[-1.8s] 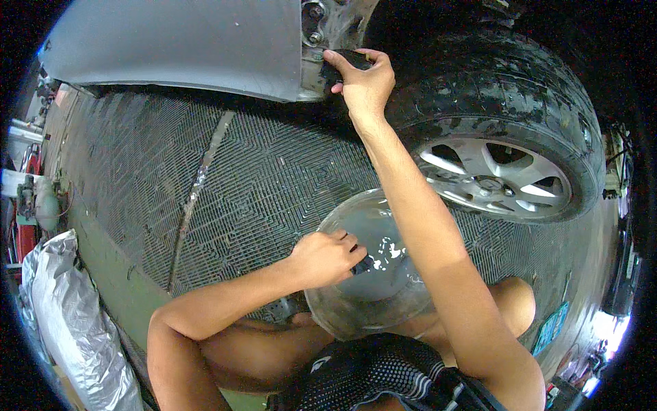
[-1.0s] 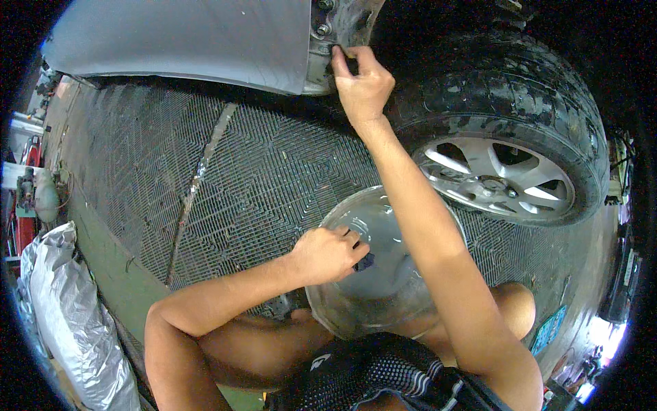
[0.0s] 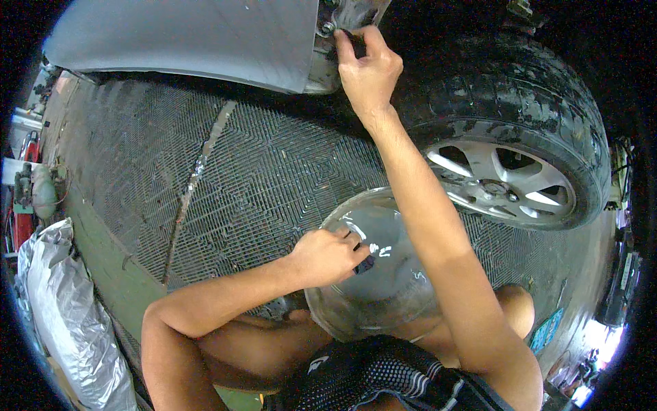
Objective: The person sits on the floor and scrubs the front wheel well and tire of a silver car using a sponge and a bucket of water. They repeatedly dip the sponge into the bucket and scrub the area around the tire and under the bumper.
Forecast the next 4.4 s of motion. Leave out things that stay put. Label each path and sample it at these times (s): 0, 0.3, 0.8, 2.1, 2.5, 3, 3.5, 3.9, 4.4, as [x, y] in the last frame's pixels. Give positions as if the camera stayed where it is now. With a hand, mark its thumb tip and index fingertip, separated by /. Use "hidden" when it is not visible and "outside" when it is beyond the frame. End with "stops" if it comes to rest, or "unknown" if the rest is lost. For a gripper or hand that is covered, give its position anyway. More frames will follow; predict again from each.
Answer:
black and yellow sanding sponge: [354, 44] [355, 51] [346, 54] [349, 37] [328, 73] [308, 111] [309, 21] [315, 20] [328, 70]
small dark cloth: [363, 263] [364, 263] [363, 262] [361, 259] [355, 283] [334, 284] outside [343, 201] [331, 263]
left hand: [347, 272]/[357, 249] [346, 271]/[357, 250] [348, 270]/[354, 251] [346, 268]/[357, 246] [347, 291]/[354, 273] [351, 300]/[348, 286] [353, 5]/outside [322, 219]/[329, 193] [315, 275]/[329, 257]
right hand: [337, 35]/[352, 41] [338, 40]/[352, 43] [333, 41]/[345, 45] [334, 37]/[351, 33] [324, 138]/[332, 128] [296, 118]/[301, 106] [291, 28]/[302, 7] [298, 15]/[330, 18] [327, 62]/[331, 57]

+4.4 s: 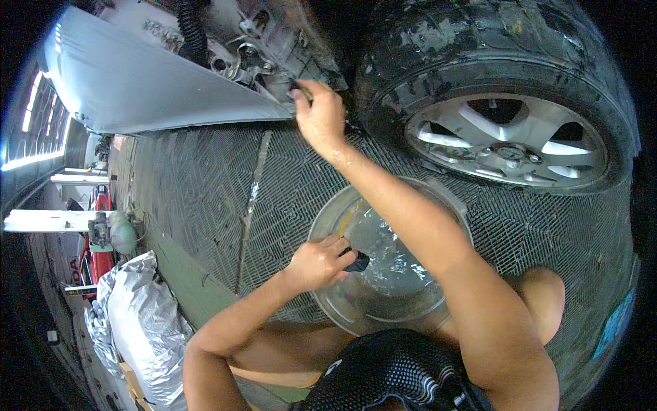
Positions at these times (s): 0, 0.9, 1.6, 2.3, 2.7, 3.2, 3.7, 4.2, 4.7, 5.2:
black and yellow sanding sponge: [302, 92] [239, 70] [286, 115] [262, 90] [253, 68] [261, 66] [277, 55] [239, 52] hidden hidden
small dark cloth: [355, 261] [355, 259] [388, 265] [351, 251] [353, 249] [356, 250] [358, 248] [363, 250] [372, 250] [384, 244]
left hand: [342, 273]/[350, 255] [344, 273]/[351, 253] [389, 268]/[400, 246] [339, 269]/[342, 248] [342, 267]/[344, 246] [345, 265]/[346, 245] [348, 265]/[349, 245] [357, 262]/[358, 240] [367, 262]/[373, 240] [375, 259]/[380, 237]
right hand: [296, 87]/[301, 81] [258, 85]/[233, 72] [287, 117]/[287, 107] [249, 93]/[261, 96] [243, 71]/[260, 77] [247, 62]/[261, 72] [257, 52]/[264, 41] [248, 50]/[234, 48] [276, 67]/[266, 52] [294, 47]/[291, 46]

